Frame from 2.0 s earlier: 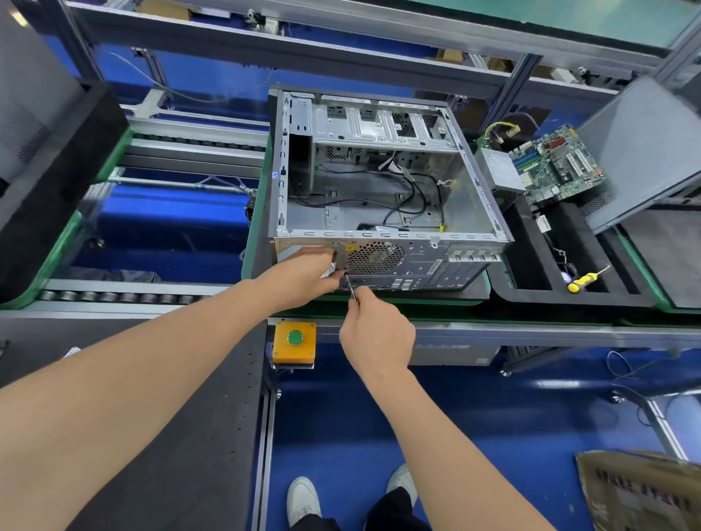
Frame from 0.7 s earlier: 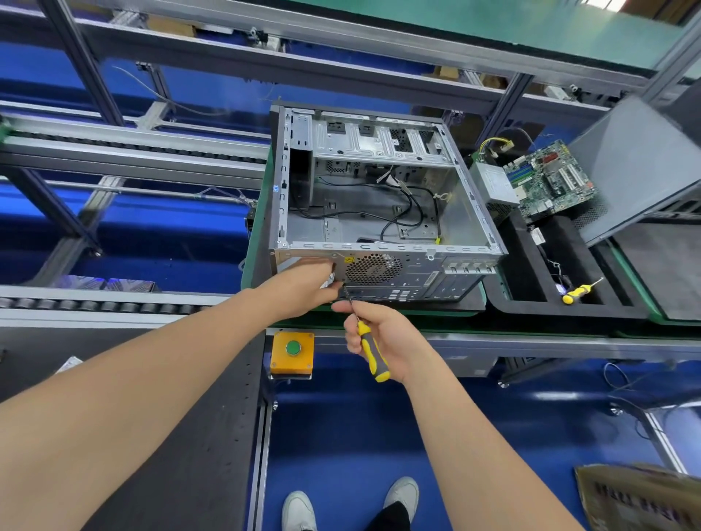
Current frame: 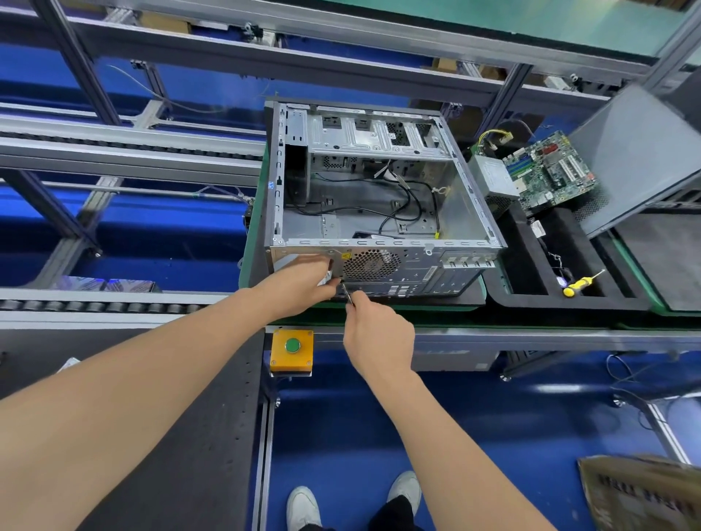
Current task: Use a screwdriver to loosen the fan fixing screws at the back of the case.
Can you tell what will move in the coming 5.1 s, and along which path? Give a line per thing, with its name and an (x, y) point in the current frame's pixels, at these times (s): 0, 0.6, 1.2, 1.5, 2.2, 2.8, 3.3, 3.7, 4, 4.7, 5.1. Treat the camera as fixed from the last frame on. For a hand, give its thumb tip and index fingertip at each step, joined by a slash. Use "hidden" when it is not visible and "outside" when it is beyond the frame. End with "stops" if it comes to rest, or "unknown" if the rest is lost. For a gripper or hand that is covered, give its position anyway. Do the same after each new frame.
large yellow and gray screwdriver: (348, 296) (373, 363) (368, 338) (366, 339) (360, 338) (363, 336) (366, 333) (347, 292) (376, 363) (372, 347) (369, 338)
right hand: (352, 303)/(356, 310) (353, 296)/(340, 309) (349, 295)/(336, 304) (345, 299)/(335, 302) (346, 297)/(334, 301) (349, 304)/(353, 296) (347, 300)/(336, 301) (352, 306)/(350, 304) (352, 294)/(338, 304) (349, 302)/(353, 300) (349, 293)/(336, 298)

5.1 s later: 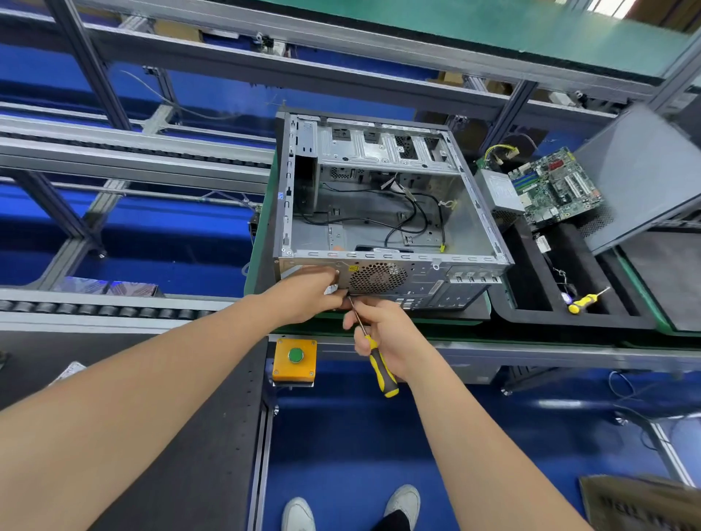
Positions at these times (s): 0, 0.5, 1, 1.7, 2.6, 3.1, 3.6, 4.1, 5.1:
large yellow and gray screwdriver: (373, 350) (373, 357) (349, 349) (344, 354) (366, 351) (367, 351) (368, 351) (370, 362) (377, 345)
left hand: (345, 292)/(342, 287) (347, 293)/(341, 290) (332, 271)/(342, 261) (332, 293)/(332, 282) (344, 292)/(345, 285) (345, 291)/(349, 285) (344, 291)/(349, 288) (345, 290)/(349, 287) (344, 290)/(341, 286)
right hand: (355, 304)/(342, 309) (348, 298)/(338, 311) (348, 296)/(338, 301) (341, 320)/(326, 318) (349, 305)/(343, 327) (353, 311)/(339, 298) (351, 311)/(336, 323) (351, 317)/(336, 316) (360, 322)/(349, 324)

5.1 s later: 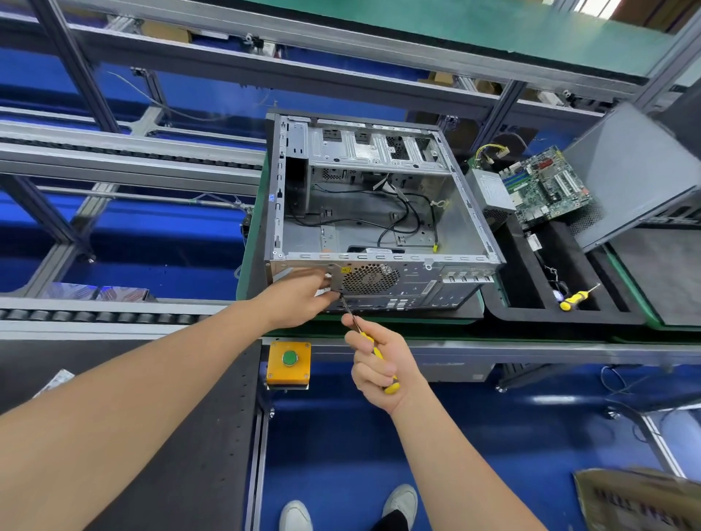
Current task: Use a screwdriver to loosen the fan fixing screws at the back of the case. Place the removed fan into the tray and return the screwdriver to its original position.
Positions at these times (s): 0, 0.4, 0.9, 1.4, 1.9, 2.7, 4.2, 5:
large yellow and gray screwdriver: (371, 346) (351, 314) (361, 352) (366, 370) (400, 381) (456, 400) (529, 289) (547, 288)
left hand: (337, 292)/(334, 288) (338, 292)/(338, 286) (319, 299)/(331, 282) (319, 298)/(330, 289) (320, 298)/(330, 283) (385, 334)/(388, 323) (522, 299)/(513, 298) (534, 273)/(523, 259)
right hand: (353, 324)/(342, 326) (355, 325)/(359, 331) (345, 300)/(331, 309) (336, 300)/(338, 303) (341, 310)/(333, 313) (427, 312)/(416, 314) (522, 283)/(512, 283) (556, 275)/(554, 275)

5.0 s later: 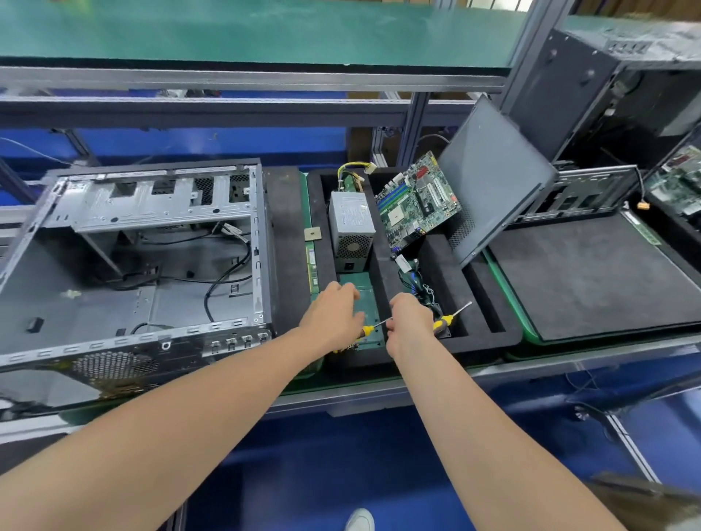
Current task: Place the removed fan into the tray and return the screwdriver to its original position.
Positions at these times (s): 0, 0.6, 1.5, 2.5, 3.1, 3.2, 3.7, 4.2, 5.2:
large yellow and gray screwdriver: (368, 330) (366, 318) (366, 318) (366, 318) (366, 318) (366, 318) (366, 318) (366, 318) (289, 257)
black case cooling fan: hidden hidden (179, 287) (335, 207) (364, 264) (363, 270) (353, 287) (364, 284) (351, 291)
left hand: (361, 311)/(358, 293) (159, 298)/(167, 293) (154, 244)/(162, 267) (299, 205)/(309, 203) (335, 257)/(345, 252) (339, 260)/(349, 254) (327, 263)/(344, 262) (369, 295)/(357, 299) (299, 216)/(314, 223)
right hand: (393, 307)/(394, 307) (163, 269)/(159, 266) (167, 282)/(181, 268) (338, 192)/(339, 183) (370, 256)/(376, 244) (366, 263)/(370, 253) (357, 275)/(365, 263) (368, 266)/(366, 258) (311, 231)/(312, 233)

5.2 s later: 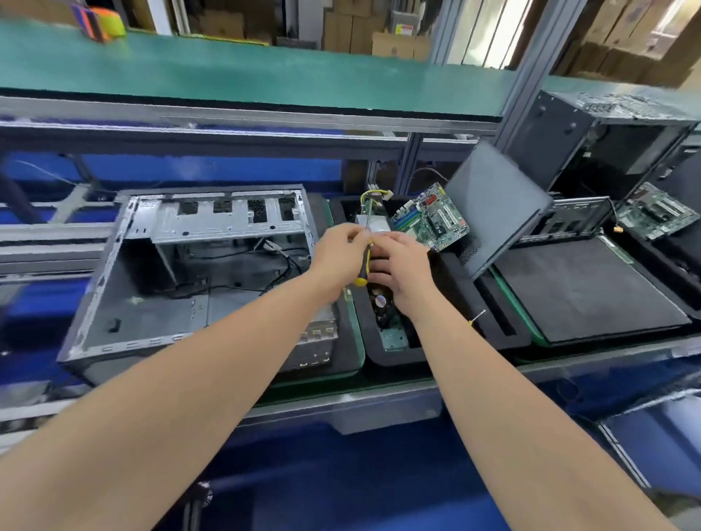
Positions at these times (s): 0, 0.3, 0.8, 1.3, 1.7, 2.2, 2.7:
large yellow and gray screwdriver: (365, 261) (251, 279) outside outside outside outside outside
left hand: (365, 230)/(374, 236) (245, 246)/(259, 260) outside outside outside (134, 455)/(130, 453) (132, 458)/(131, 462)
right hand: (370, 242)/(371, 244) (255, 261)/(254, 262) outside outside outside (154, 450)/(168, 440) (144, 450)/(166, 442)

